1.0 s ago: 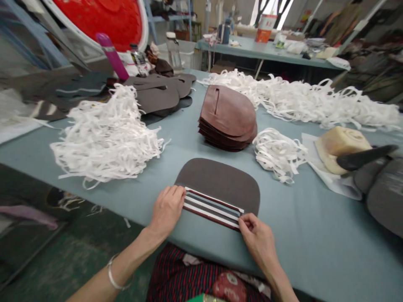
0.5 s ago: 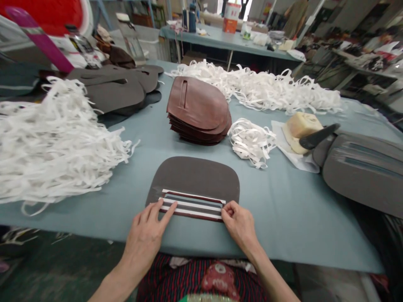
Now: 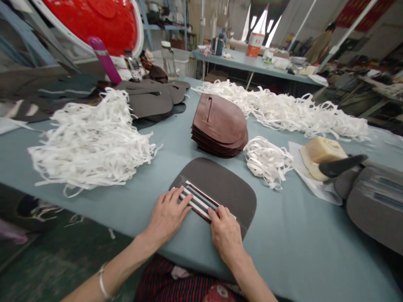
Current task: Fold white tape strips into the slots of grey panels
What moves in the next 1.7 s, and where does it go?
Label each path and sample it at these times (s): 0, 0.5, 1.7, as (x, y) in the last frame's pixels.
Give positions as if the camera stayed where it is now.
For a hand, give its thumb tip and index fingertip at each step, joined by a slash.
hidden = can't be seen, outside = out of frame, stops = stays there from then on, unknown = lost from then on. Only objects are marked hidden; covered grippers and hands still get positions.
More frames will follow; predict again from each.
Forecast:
white tape strip: (200, 204) (201, 202) (206, 211)
left hand: (189, 207)/(193, 195) (184, 202)/(184, 191) (184, 201)/(187, 190)
right hand: (214, 219)/(209, 211) (223, 208)/(220, 213) (233, 239)/(225, 229)

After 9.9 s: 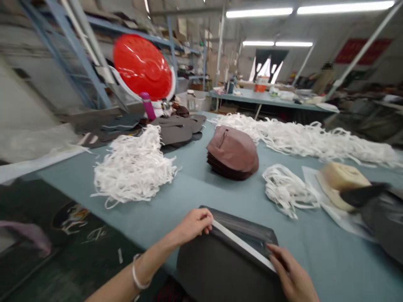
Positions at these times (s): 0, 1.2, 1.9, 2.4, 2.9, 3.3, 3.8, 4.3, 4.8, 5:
grey slotted panel with brown leather face: (225, 264) (229, 272) (224, 270) (222, 268) (218, 255) (214, 256) (220, 266) (216, 267) stops
white tape strip: (242, 244) (236, 225) (235, 224) (231, 221) (225, 216) (242, 234) (237, 231) (233, 226) (235, 228) (230, 226)
left hand: (214, 219)/(213, 224) (204, 211)/(202, 215) (208, 211)/(206, 211) (214, 230)/(218, 216) (209, 207)/(215, 205) (206, 209)/(215, 198) (207, 210)/(216, 202) (218, 222)/(225, 215) (218, 223)/(226, 216) (206, 213)/(216, 209)
right hand: (268, 264)/(265, 259) (271, 238)/(271, 248) (275, 241)/(273, 246) (269, 244)/(260, 233) (239, 223)/(244, 228) (217, 207)/(212, 202) (272, 266)/(259, 255) (237, 236)/(230, 226) (257, 253)/(247, 242) (255, 252)/(249, 249)

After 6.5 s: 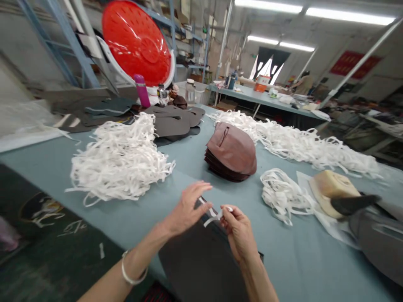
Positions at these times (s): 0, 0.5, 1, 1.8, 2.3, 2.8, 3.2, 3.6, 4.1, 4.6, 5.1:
grey slotted panel with brown leather face: (205, 260) (205, 260) (209, 267) (215, 267) (214, 266) (213, 266) (214, 263) (212, 261) (212, 261) (213, 266) (204, 251)
white tape strip: (215, 216) (244, 242) (223, 247) (226, 247) (227, 239) (227, 238) (233, 240) (233, 240) (233, 240) (230, 240) (216, 223)
left hand: (205, 201)/(208, 187) (218, 216)/(219, 222) (201, 221)/(198, 230) (197, 225)/(196, 227) (194, 216)/(195, 220) (196, 216)/(194, 219) (198, 231)/(205, 222) (204, 247)/(213, 228) (224, 263)/(229, 240) (216, 236)/(216, 222) (192, 201)/(193, 190)
right hand: (226, 208)/(223, 208) (238, 239)/(235, 238) (242, 259)/(241, 273) (250, 264)/(250, 272) (253, 259)/(252, 268) (253, 257)/(252, 266) (256, 260)/(255, 269) (256, 262)/(256, 271) (257, 263)/(255, 267) (241, 249)/(235, 249) (232, 241)/(230, 242)

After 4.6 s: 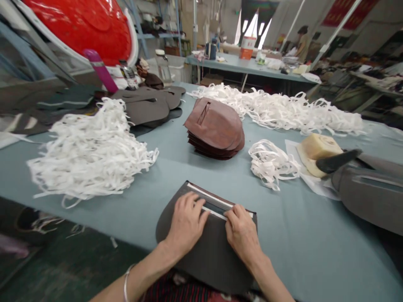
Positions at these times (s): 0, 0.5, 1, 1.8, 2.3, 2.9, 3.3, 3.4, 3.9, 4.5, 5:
grey slotted panel with brown leather face: (207, 237) (195, 227) (200, 225) (200, 229) (200, 232) (201, 231) (199, 228) (201, 218) (197, 207) (199, 213) (191, 211)
white tape strip: (213, 213) (195, 201) (198, 207) (189, 204) (198, 208) (205, 214) (183, 209) stops
white tape strip: hidden hidden hidden hidden hidden hidden hidden hidden hidden (178, 178) (197, 203)
left hand: (205, 212)/(204, 199) (176, 184)/(176, 174) (181, 196)/(185, 188) (184, 199)/(191, 194) (186, 200)/(192, 195) (193, 212)/(194, 195) (198, 239)/(196, 209) (196, 235)/(196, 204) (167, 177)/(179, 169) (125, 172)/(129, 161) (193, 203)/(198, 193)
right hand: (229, 218)/(224, 220) (220, 213)/(219, 214) (198, 195)/(192, 195) (210, 210)/(202, 206) (224, 227)/(217, 217) (233, 239)/(225, 228) (235, 237)/(227, 231) unknown

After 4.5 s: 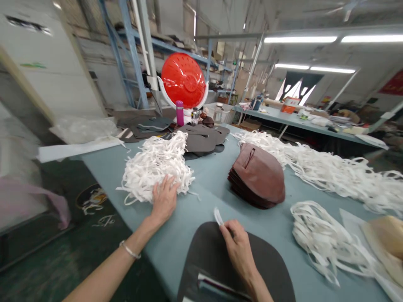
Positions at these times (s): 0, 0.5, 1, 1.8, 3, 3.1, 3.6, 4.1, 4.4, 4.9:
grey slotted panel with brown leather face: (234, 270) (227, 263) (229, 257) (229, 250) (223, 246) (223, 245) (239, 242) (241, 249) (238, 251) (238, 251)
white tape strip: (219, 217) (234, 256) (219, 286) (217, 269) (218, 268) (218, 267) (225, 253) (220, 246) (235, 269) (226, 265)
left hand: (177, 194)/(183, 185) (232, 255)/(235, 243) (195, 259)/(193, 265) (187, 242)/(187, 245) (193, 281)/(205, 258) (194, 277)/(206, 256) (210, 243)/(213, 229) (208, 241)/(209, 231) (206, 240)/(210, 225) (207, 241)/(214, 228)
right hand: (222, 226)/(221, 233) (242, 266)/(238, 276) outside (248, 295)/outside (256, 301)/outside (256, 300)/(252, 299) (246, 271)/(241, 275) (238, 263)/(238, 267) (217, 232)/(209, 229) outside/(240, 293)

